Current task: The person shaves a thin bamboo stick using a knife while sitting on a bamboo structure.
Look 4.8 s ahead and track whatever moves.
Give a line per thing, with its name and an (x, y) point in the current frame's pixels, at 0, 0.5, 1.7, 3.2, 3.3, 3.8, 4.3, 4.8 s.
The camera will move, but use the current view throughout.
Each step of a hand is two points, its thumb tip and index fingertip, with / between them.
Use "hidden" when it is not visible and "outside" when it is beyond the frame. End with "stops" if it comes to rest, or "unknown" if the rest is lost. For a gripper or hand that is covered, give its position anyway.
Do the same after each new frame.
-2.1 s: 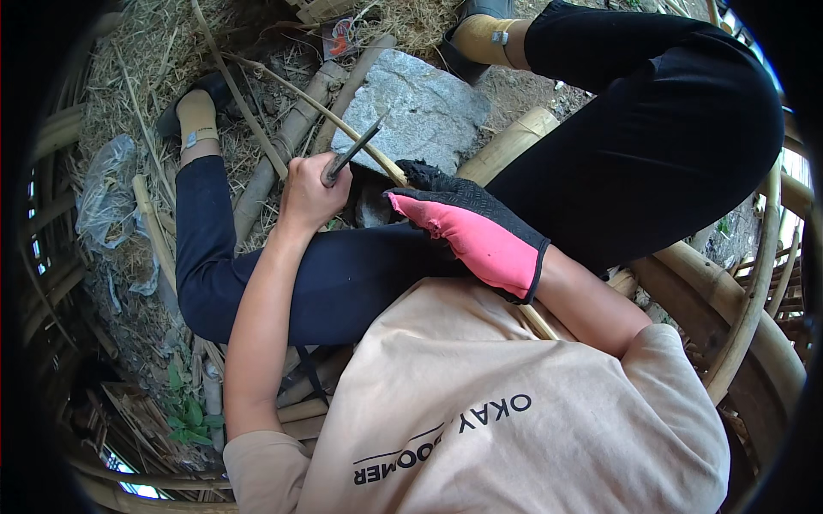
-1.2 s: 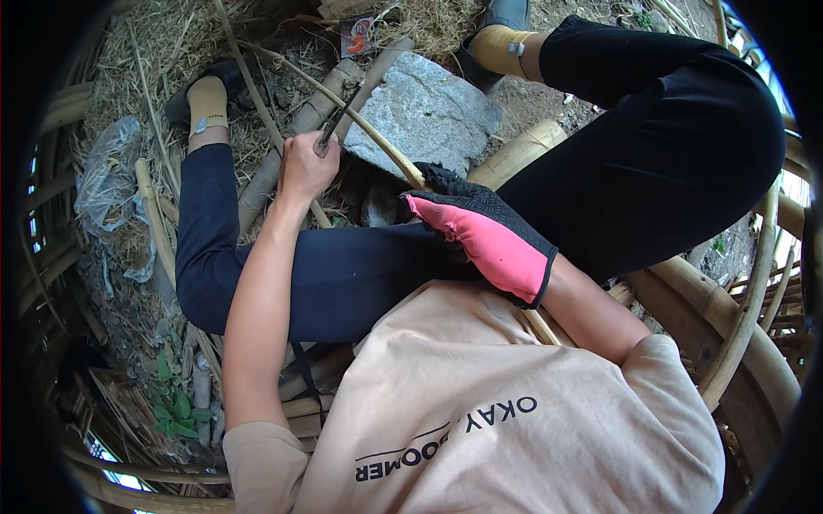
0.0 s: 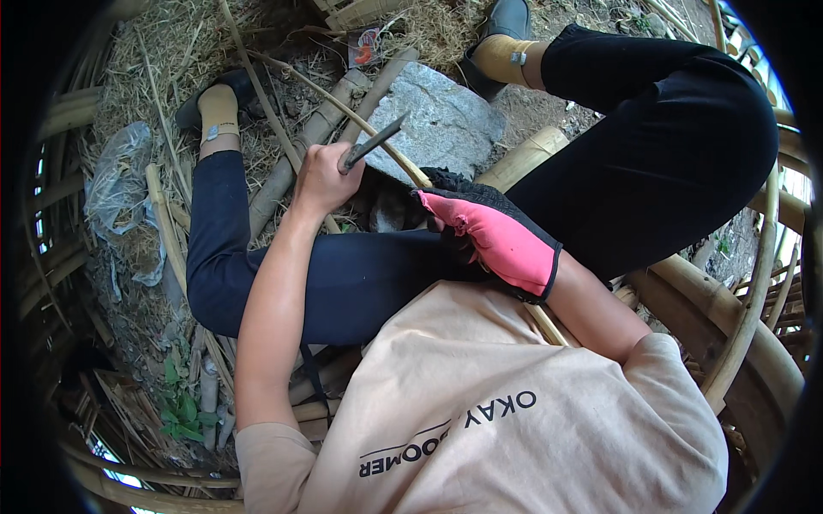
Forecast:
dark metal knife: (370, 144) (388, 152) (321, 124) (382, 166) (394, 172) (385, 154) (352, 138) (368, 135)
left hand: (357, 151)/(345, 162) (366, 154)/(355, 166) (330, 135)/(322, 152) (365, 162)/(356, 170) (373, 169)/(362, 177) (374, 160)/(357, 175) (349, 146)/(339, 162) (355, 148)/(347, 158)
right hand: (425, 191)/(438, 228) (423, 190)/(420, 224) (423, 200)/(420, 227) (426, 194)/(435, 225) stops

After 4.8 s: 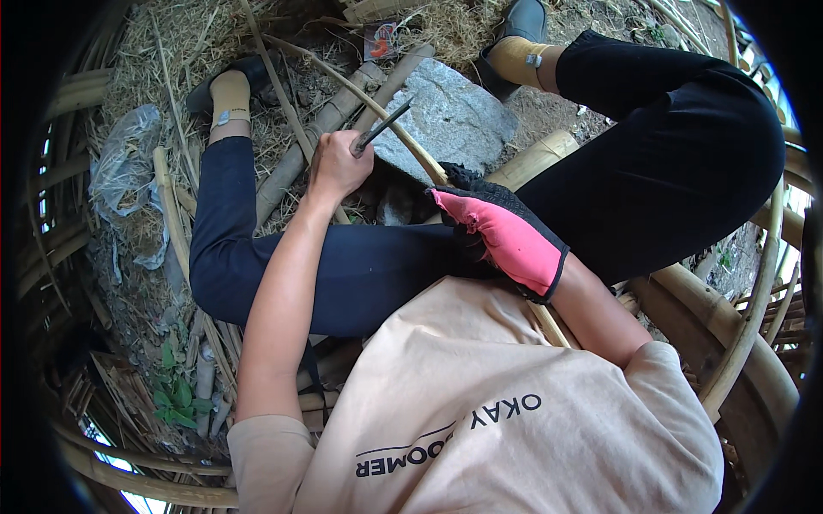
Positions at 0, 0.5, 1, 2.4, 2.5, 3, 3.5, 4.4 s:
dark metal knife: (379, 128) (367, 118) (344, 110) (352, 116) (348, 114) (344, 117) (338, 102) (360, 116)
left hand: (365, 141)/(357, 150) (355, 136)/(347, 147) (341, 130)/(333, 142) (342, 129)/(331, 138) (336, 128)/(326, 137) (336, 132)/(325, 143) (331, 127)/(322, 134) (342, 140)/(330, 148)
right hand: (439, 190)/(443, 220) (433, 189)/(440, 224) (435, 193)/(442, 225) (435, 197)/(437, 229) (433, 202)/(437, 233) (437, 203)/(428, 226) (440, 202)/(437, 225) (435, 208)/(417, 225)

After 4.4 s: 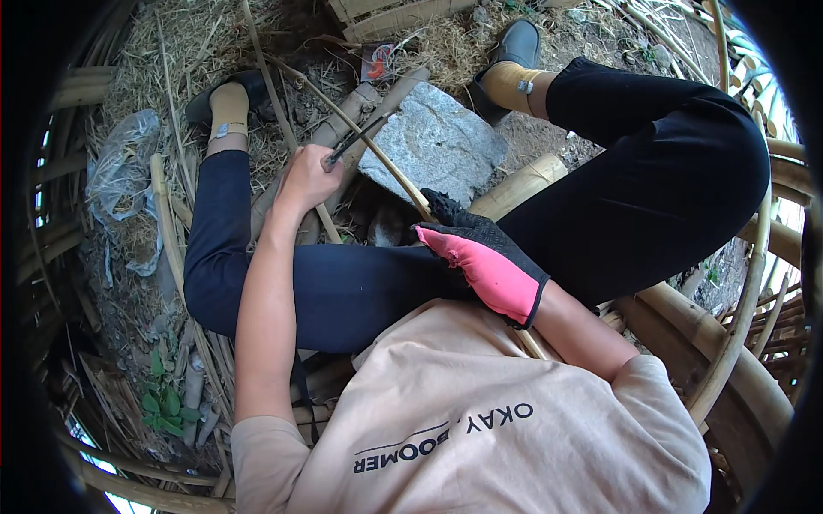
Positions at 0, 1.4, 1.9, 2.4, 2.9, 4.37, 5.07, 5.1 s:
dark metal knife: (355, 137) (333, 127) (363, 141) (324, 131) (347, 127) (370, 145) (343, 136) (342, 136)
left hand: (337, 160)/(325, 168) (324, 157)/(317, 165) (350, 167)/(336, 177) (316, 155)/(308, 165) (329, 139)/(322, 144) (369, 177)/(347, 179) (325, 164)/(319, 172) (327, 164)/(320, 172)
right hand: (425, 232)/(407, 247) (411, 246)/(419, 222) (414, 240)/(407, 236) (420, 240)/(409, 239) (437, 229)/(417, 232) (435, 197)/(435, 241) (411, 220)/(389, 231) (413, 217)/(389, 229)

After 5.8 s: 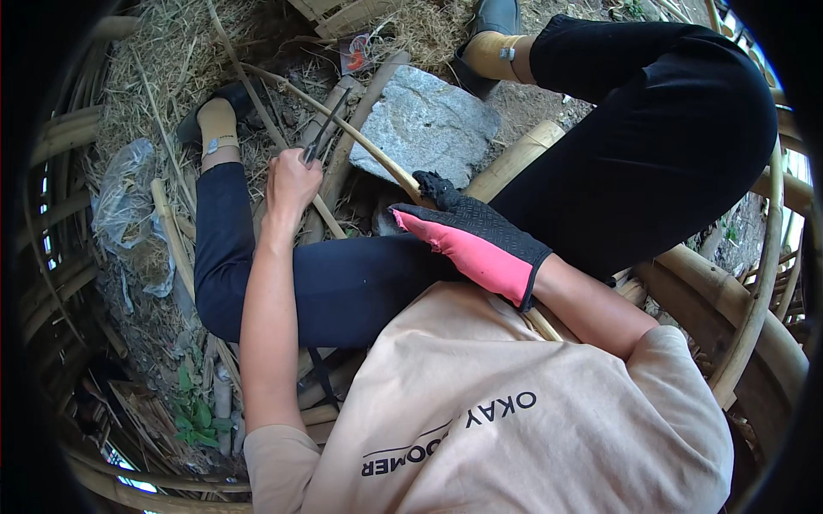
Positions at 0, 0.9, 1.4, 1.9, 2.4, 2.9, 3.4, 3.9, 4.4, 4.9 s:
dark metal knife: (325, 126) (336, 134) (325, 126) (338, 125) (352, 130) (339, 120) (339, 122) (333, 116) (338, 127) (335, 117)
left hand: (312, 160)/(307, 168) (323, 162)/(316, 170) (318, 150)/(312, 158) (329, 142)/(320, 148) (341, 146)/(332, 153) (330, 145)/(323, 153) (327, 145)/(322, 153) (322, 144)/(315, 152) stops
right hand: (397, 220)/(407, 211) (396, 221)/(418, 199) (398, 222)/(404, 215) (408, 211)/(396, 213) (409, 211)/(395, 214) (406, 208)/(392, 210) (407, 205)/(399, 211) (412, 208)/(401, 214) stops

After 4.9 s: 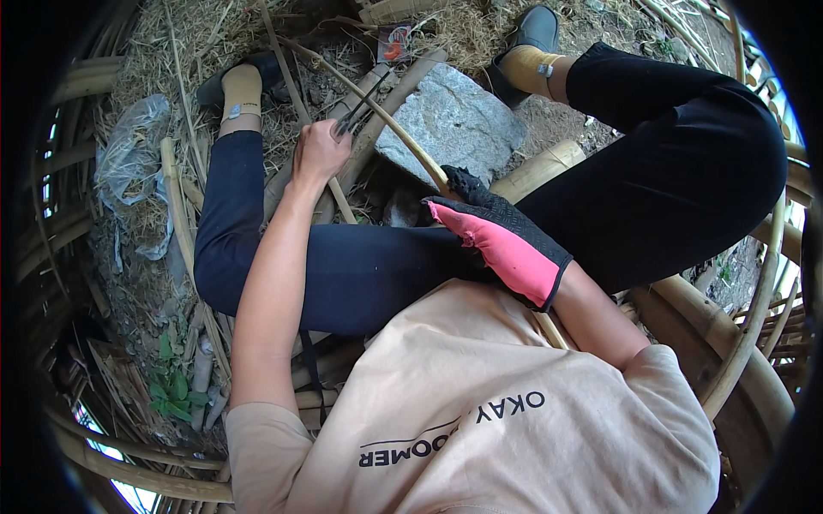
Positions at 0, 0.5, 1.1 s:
dark metal knife: (361, 103) (346, 98) (332, 100)
left hand: (343, 131)/(337, 136) (338, 127)/(334, 133) (323, 130)/(321, 135)

